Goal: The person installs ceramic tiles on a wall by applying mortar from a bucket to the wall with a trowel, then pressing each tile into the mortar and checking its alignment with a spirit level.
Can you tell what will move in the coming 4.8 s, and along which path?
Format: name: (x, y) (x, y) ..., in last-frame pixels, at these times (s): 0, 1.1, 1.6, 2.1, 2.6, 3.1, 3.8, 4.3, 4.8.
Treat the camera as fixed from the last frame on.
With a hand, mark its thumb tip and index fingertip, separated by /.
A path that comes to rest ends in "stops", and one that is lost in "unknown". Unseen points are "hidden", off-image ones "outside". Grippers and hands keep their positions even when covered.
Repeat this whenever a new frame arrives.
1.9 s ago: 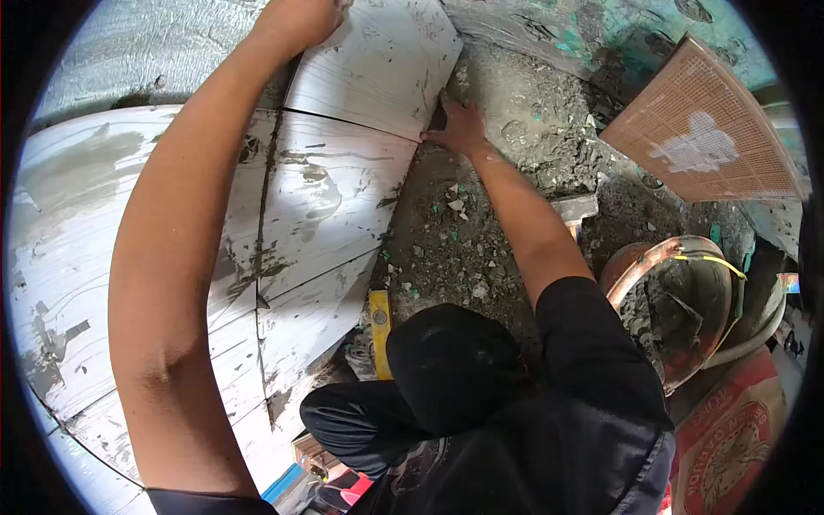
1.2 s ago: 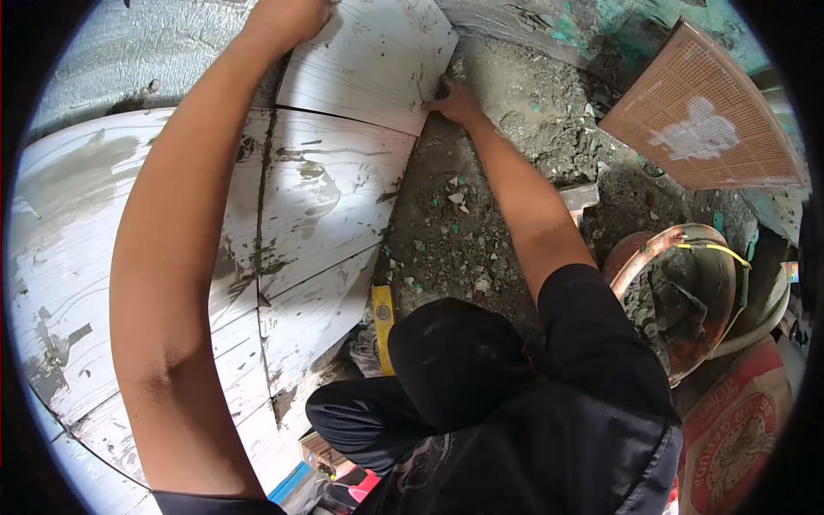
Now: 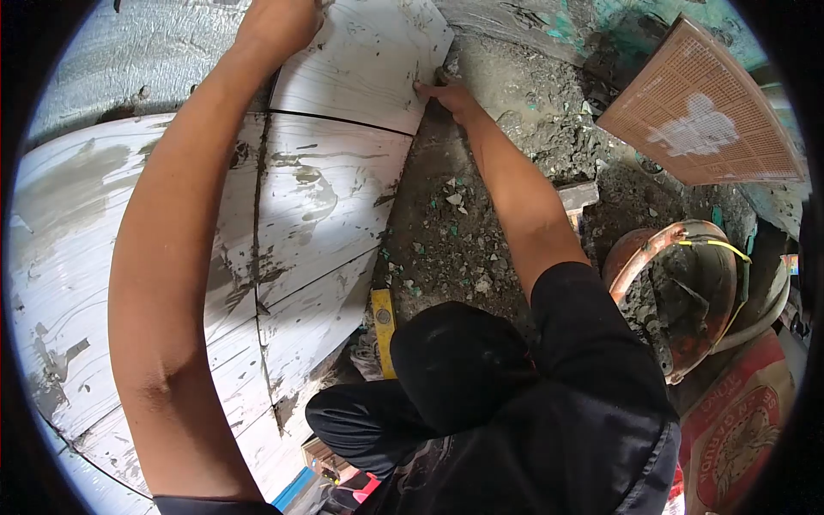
white wood-grain ceramic tile: (364, 58) (365, 60) (369, 58) (366, 57) (367, 41) stops
left hand: outside/(305, 4) outside/(301, 6) outside/(308, 2) outside/(304, 5) outside/(307, 0) outside/(308, 0) outside/(301, 2) (310, 4)/(300, 7) (313, 6)/(298, 7)
right hand: (414, 87)/(436, 76) (411, 90)/(436, 77) (415, 88)/(438, 76) (414, 88)/(436, 75) (417, 81)/(441, 74) (415, 78)/(443, 59) (416, 75)/(443, 62) stops

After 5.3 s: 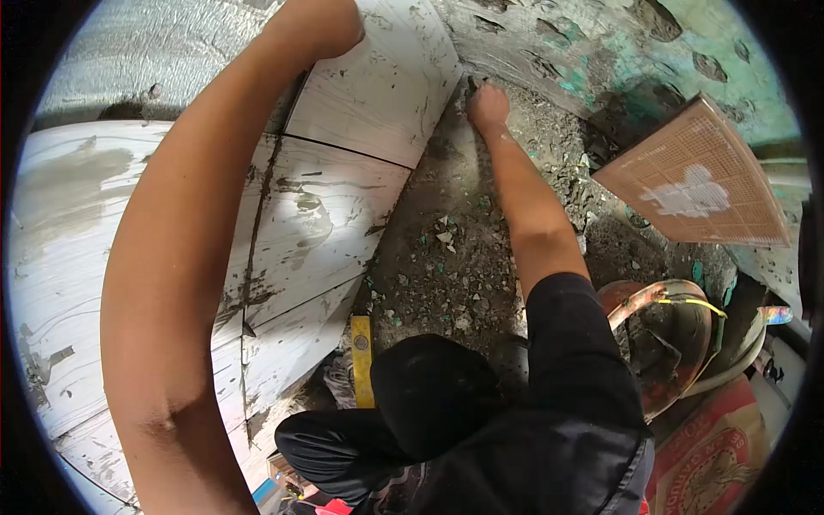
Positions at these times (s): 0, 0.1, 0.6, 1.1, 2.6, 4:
yellow spirit level: (362, 382) (362, 382) (362, 382) (362, 382) (362, 382) (346, 410)
left hand: (334, 32)/(322, 31) (330, 34)/(319, 34) (336, 28)/(321, 33) (340, 26)/(327, 29) (342, 22)/(325, 22) (344, 416)/(345, 408)
right hand: (477, 92)/(479, 92) (476, 88)/(478, 89) (468, 92)/(474, 90) (470, 91)/(478, 89) (425, 68)/(455, 50) outside

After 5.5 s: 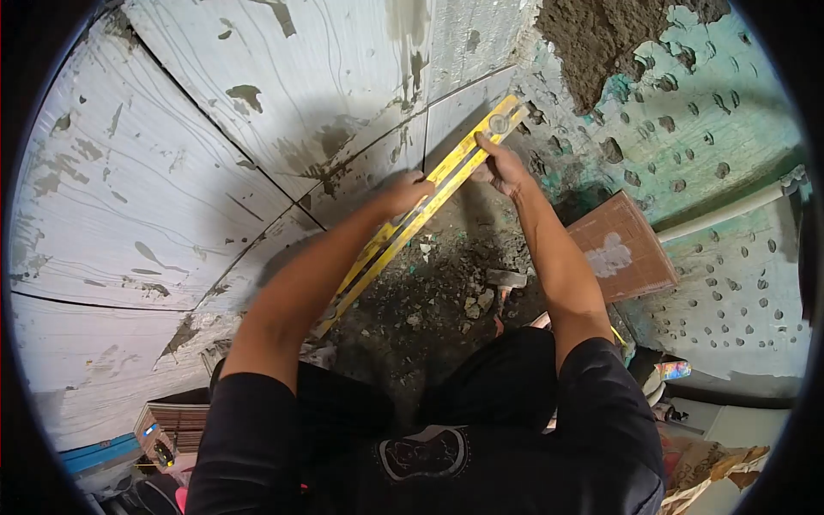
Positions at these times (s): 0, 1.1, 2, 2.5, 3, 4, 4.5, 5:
white wood-grain ceramic tile: (457, 118) (457, 118) (457, 118) (457, 118) (468, 88) (465, 99) (465, 102) (471, 104)
yellow spirit level: (418, 212) (415, 214) (399, 163) (400, 162) (394, 156) (393, 161) (399, 157) (402, 154)
left hand: (432, 190)/(432, 192) (391, 222)/(401, 214) (366, 186)/(379, 184) (361, 179)/(380, 174) stops
right hand: (480, 136)/(467, 147) (508, 123)/(495, 124) (495, 93)/(489, 97) (519, 87)/(528, 90) (442, 99)/(444, 96) (441, 95)/(451, 97) (502, 91)/(510, 98) (444, 190)/(470, 171)

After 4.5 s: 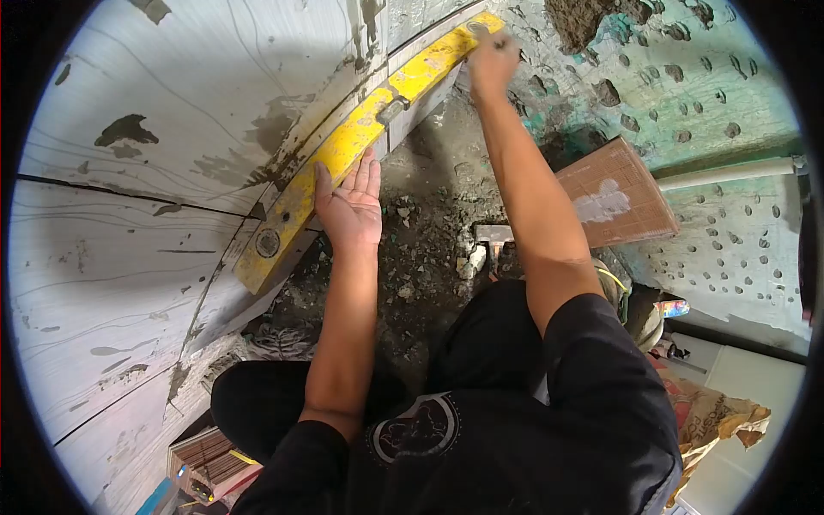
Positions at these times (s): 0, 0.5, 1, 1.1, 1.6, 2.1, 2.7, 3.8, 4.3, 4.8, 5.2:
white wood-grain ceramic tile: (431, 46) (432, 45) (413, 54) (413, 55) (408, 60) (407, 58) (406, 56) (413, 49) (427, 34) (427, 34) (439, 28)
yellow spirit level: (360, 129) (363, 126) (369, 121) stops
right hand: (477, 31)/(486, 37) (414, 145)/(440, 119) (406, 141)/(440, 106) stops

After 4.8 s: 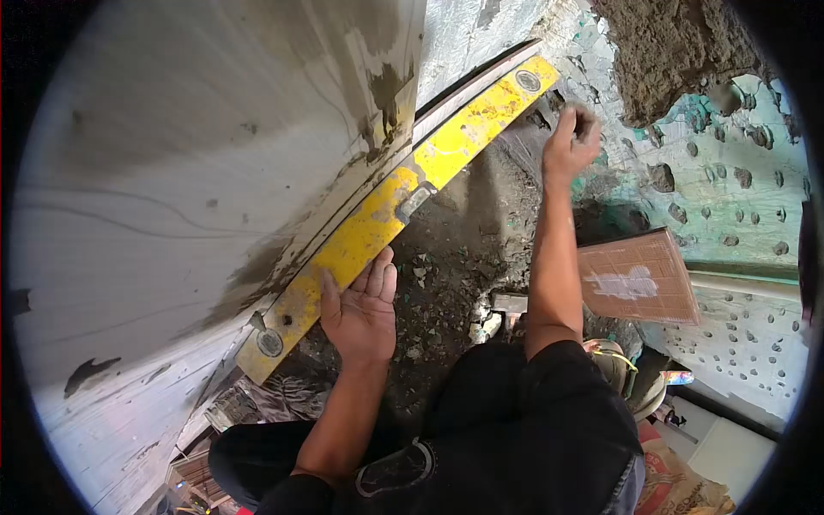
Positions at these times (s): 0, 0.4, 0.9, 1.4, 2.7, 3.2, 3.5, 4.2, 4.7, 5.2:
white wood-grain ceramic tile: (471, 90) (484, 86) (482, 90) (480, 88) (465, 91) (456, 86) (450, 90) (448, 102) (460, 89) (461, 87)
yellow spirit level: (391, 206) (389, 207) (386, 210) (391, 210) (378, 220) (385, 212) (392, 201) (395, 199) (389, 207) (384, 214)
right hand: (568, 111)/(566, 108) (445, 130)/(438, 104) (437, 143)/(433, 113) (454, 190)/(428, 115) (494, 157)/(504, 161) (427, 191)/(465, 155) (426, 190)/(463, 153) (432, 184)/(466, 151) (434, 178)/(471, 143) (430, 183)/(472, 144)

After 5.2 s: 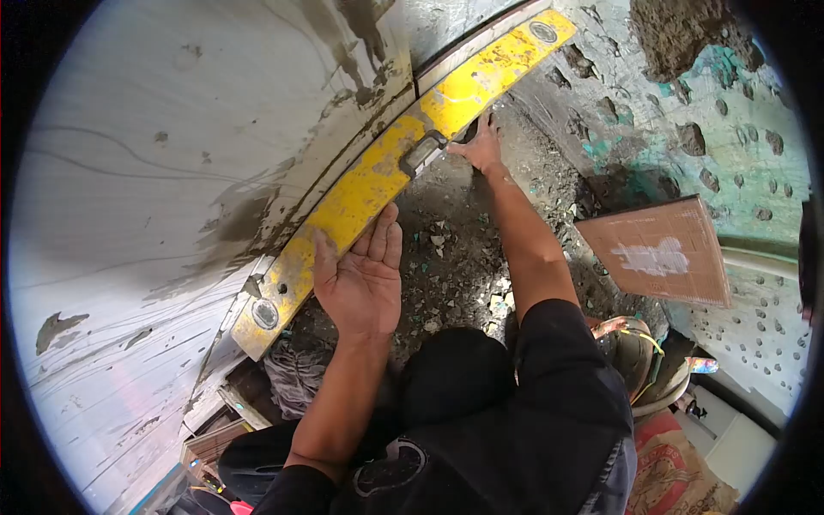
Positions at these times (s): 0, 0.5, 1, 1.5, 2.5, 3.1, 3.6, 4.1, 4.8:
right hand: (446, 147)/(489, 107) (451, 149)/(488, 111) (465, 128)/(483, 108) (472, 68)/(470, 29) (468, 70)/(470, 28) (509, 50)/(502, 43) (512, 47)/(506, 40) (558, 44)/(567, 34) (452, 141)/(428, 67)

